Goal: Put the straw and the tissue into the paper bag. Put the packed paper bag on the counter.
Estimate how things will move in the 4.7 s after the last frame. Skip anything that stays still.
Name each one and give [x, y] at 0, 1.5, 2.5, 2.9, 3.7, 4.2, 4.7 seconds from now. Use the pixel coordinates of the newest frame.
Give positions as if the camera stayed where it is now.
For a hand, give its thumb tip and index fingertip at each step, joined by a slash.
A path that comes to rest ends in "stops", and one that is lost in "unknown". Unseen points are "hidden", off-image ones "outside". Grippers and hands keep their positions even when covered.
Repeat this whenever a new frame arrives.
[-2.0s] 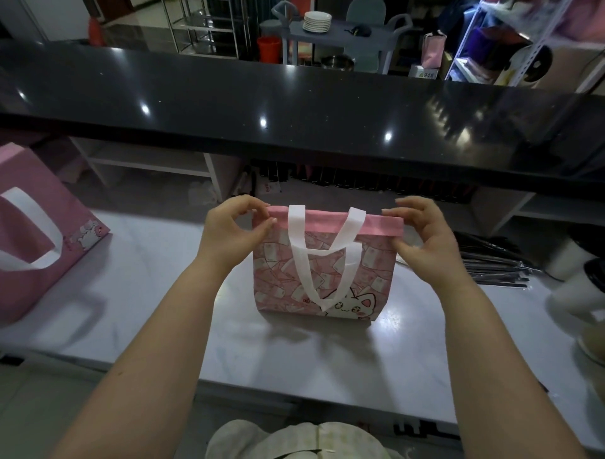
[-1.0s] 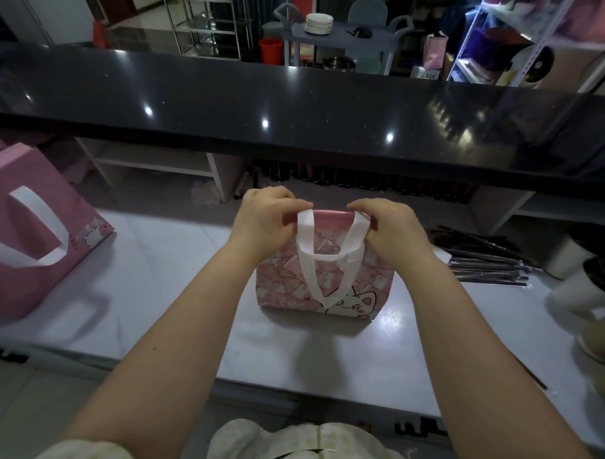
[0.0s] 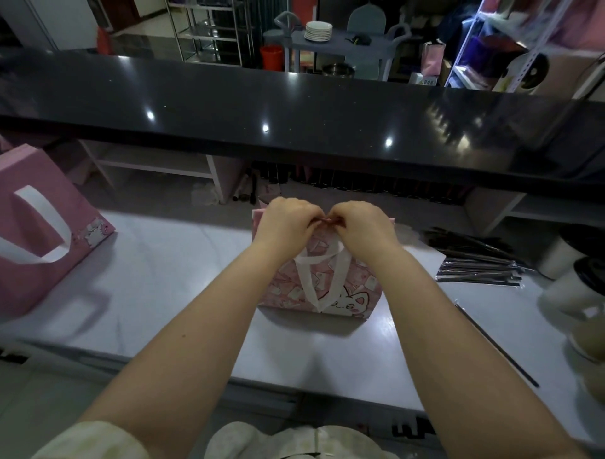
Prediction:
pink cat-print bag: [321, 267] [319, 265] [299, 246] [195, 260] outside hidden outside
left hand: [320, 216]/[323, 214] [264, 225]/[266, 213] [247, 287]/[245, 273] [142, 320]/[132, 306] unknown
right hand: [336, 221]/[328, 218] [388, 231]/[382, 224] [355, 279]/[363, 260] [269, 268]/[269, 246] outside outside outside

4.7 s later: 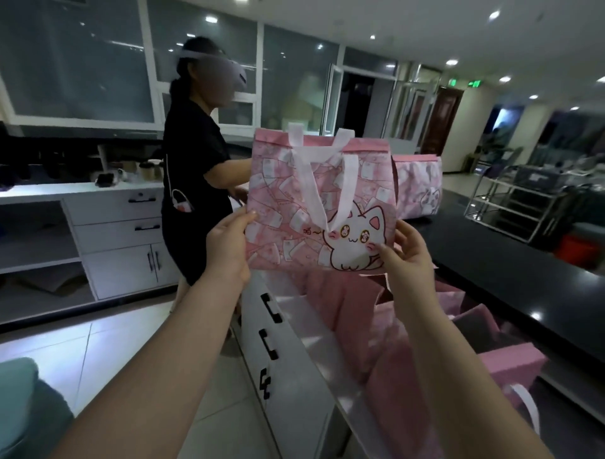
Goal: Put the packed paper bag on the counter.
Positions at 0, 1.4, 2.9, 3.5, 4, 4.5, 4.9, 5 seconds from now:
pink cat-print bag: [321, 202] [383, 159] [387, 196] [372, 189] [376, 183] [376, 183] hidden hidden
left hand: [256, 214]/[256, 205] [322, 142]/[320, 140] [342, 168]/[340, 165] [330, 167]/[331, 162] [345, 149]/[350, 142] [407, 196]/[427, 183] [436, 309]/[465, 310] [430, 324]/[453, 333]
right hand: [372, 243]/[388, 218] [332, 172]/[354, 154] [354, 173]/[357, 171] [340, 172]/[346, 169] [356, 160]/[360, 153] [415, 205]/[429, 197] [419, 329]/[441, 321] [416, 353]/[437, 347]

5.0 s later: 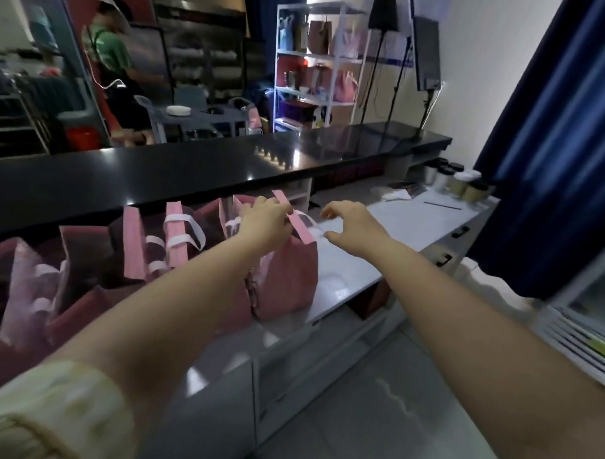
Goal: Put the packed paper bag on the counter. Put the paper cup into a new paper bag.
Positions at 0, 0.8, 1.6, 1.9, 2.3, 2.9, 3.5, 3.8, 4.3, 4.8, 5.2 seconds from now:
pink cat-print bag: [284, 260] [289, 243] [411, 209] [430, 203] [419, 195] [405, 191] stops
left hand: [287, 221]/[291, 213] [265, 187]/[266, 189] [392, 174]/[396, 170] [412, 167]/[413, 164] [408, 166]/[409, 160] [399, 162]/[401, 160] [429, 163]/[428, 158] [455, 171]/[450, 166] [480, 195]/[472, 188] [481, 195]/[472, 191] [476, 195]/[468, 191]
right hand: [326, 233]/[322, 219] [326, 217]/[319, 217] [460, 188]/[453, 187] [481, 184]/[470, 183] [462, 180]/[450, 166] [438, 169]/[429, 160] [448, 164]/[448, 159] [464, 173]/[461, 166] [490, 198]/[484, 190] [491, 193]/[484, 185] [476, 191]/[473, 179]

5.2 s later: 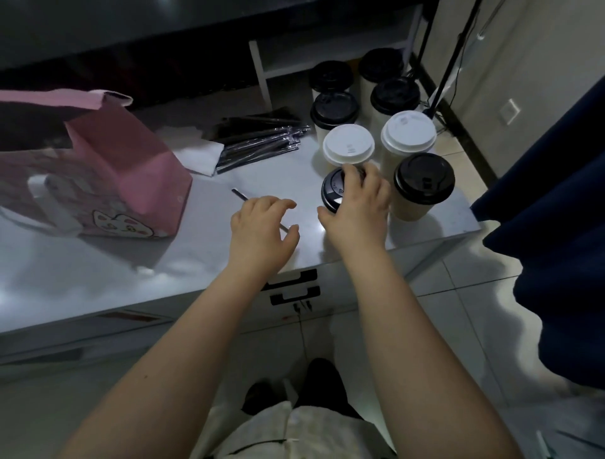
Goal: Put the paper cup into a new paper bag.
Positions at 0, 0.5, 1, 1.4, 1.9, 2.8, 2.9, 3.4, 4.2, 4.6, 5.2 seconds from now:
pink cat-print bag: [85, 170] [85, 170] [85, 170] [88, 179] [121, 188] [117, 189] [116, 189] [116, 190] [103, 174] stops
brown paper cup with black lid: [344, 194] [268, 178] [109, 106] outside outside [15, 173] [30, 183] [50, 179] stops
left hand: [294, 225]/[290, 203] [215, 168]/[208, 139] outside outside outside outside outside outside [29, 110]/[44, 86] [187, 154]/[204, 128] [296, 170]/[294, 146]
right hand: [321, 207]/[348, 165] [252, 203]/[257, 140] [104, 139]/[83, 74] outside outside [26, 194]/[22, 133] [42, 202]/[40, 149] [51, 206]/[52, 161] [61, 120]/[47, 95] [208, 183]/[213, 156] [318, 178]/[332, 137]

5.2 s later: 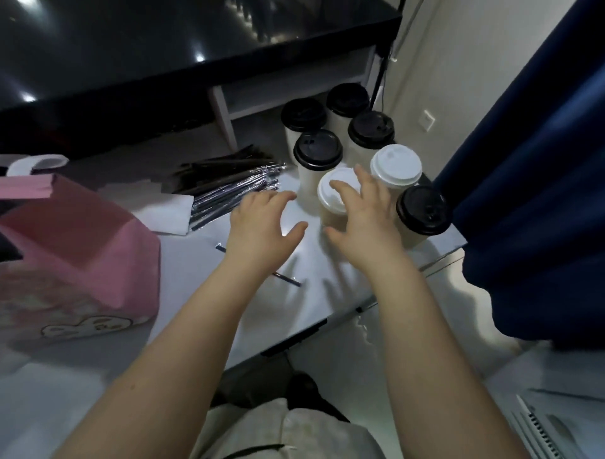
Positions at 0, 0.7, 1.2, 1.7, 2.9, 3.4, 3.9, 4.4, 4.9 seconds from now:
pink cat-print bag: [71, 260] [71, 260] [71, 260] [64, 272] [78, 262] [55, 265] [46, 272] [35, 277] [27, 280]
brown paper cup with white lid: [340, 194] [287, 189] [71, 114] outside [74, 263] [81, 270] [54, 282] [67, 289] [65, 267]
left hand: [303, 222]/[292, 195] [244, 183]/[229, 146] outside outside outside outside outside outside outside
right hand: [327, 227]/[334, 182] [291, 215]/[269, 160] [34, 160]/outside outside [40, 251]/[24, 212] [78, 271]/[37, 225] [24, 307]/[27, 246] [24, 328]/[57, 253] [34, 310]/[12, 242]

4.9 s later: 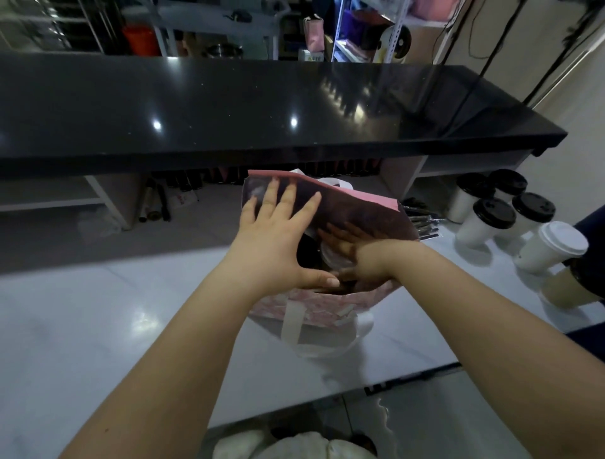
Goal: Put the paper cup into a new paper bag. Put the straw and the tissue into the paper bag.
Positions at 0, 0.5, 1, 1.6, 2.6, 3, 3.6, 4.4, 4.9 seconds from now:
pink cat-print bag: [326, 254] [306, 245] [306, 245] [306, 245] [306, 245] [306, 245] [306, 245] [306, 245] [308, 252]
wrapped black straws: [442, 291] [442, 291] [442, 291] [451, 293] [401, 245] [398, 245] [403, 227] [442, 154] [301, 162]
left hand: [340, 275]/[317, 186] [339, 243]/[336, 199] [484, 281]/[480, 254] [434, 295]/[435, 276] [394, 251]/[390, 235] [393, 249]/[392, 235] [396, 240]/[393, 222] [368, 179]/[374, 155] [270, 215]/[273, 176]
right hand: [330, 276]/[319, 226] [355, 233]/[347, 216] [496, 286]/[489, 264] [464, 314]/[458, 298] [407, 247]/[403, 242] [405, 244]/[405, 244] [410, 230]/[409, 231] [439, 154]/[431, 155] [295, 184]/[293, 179]

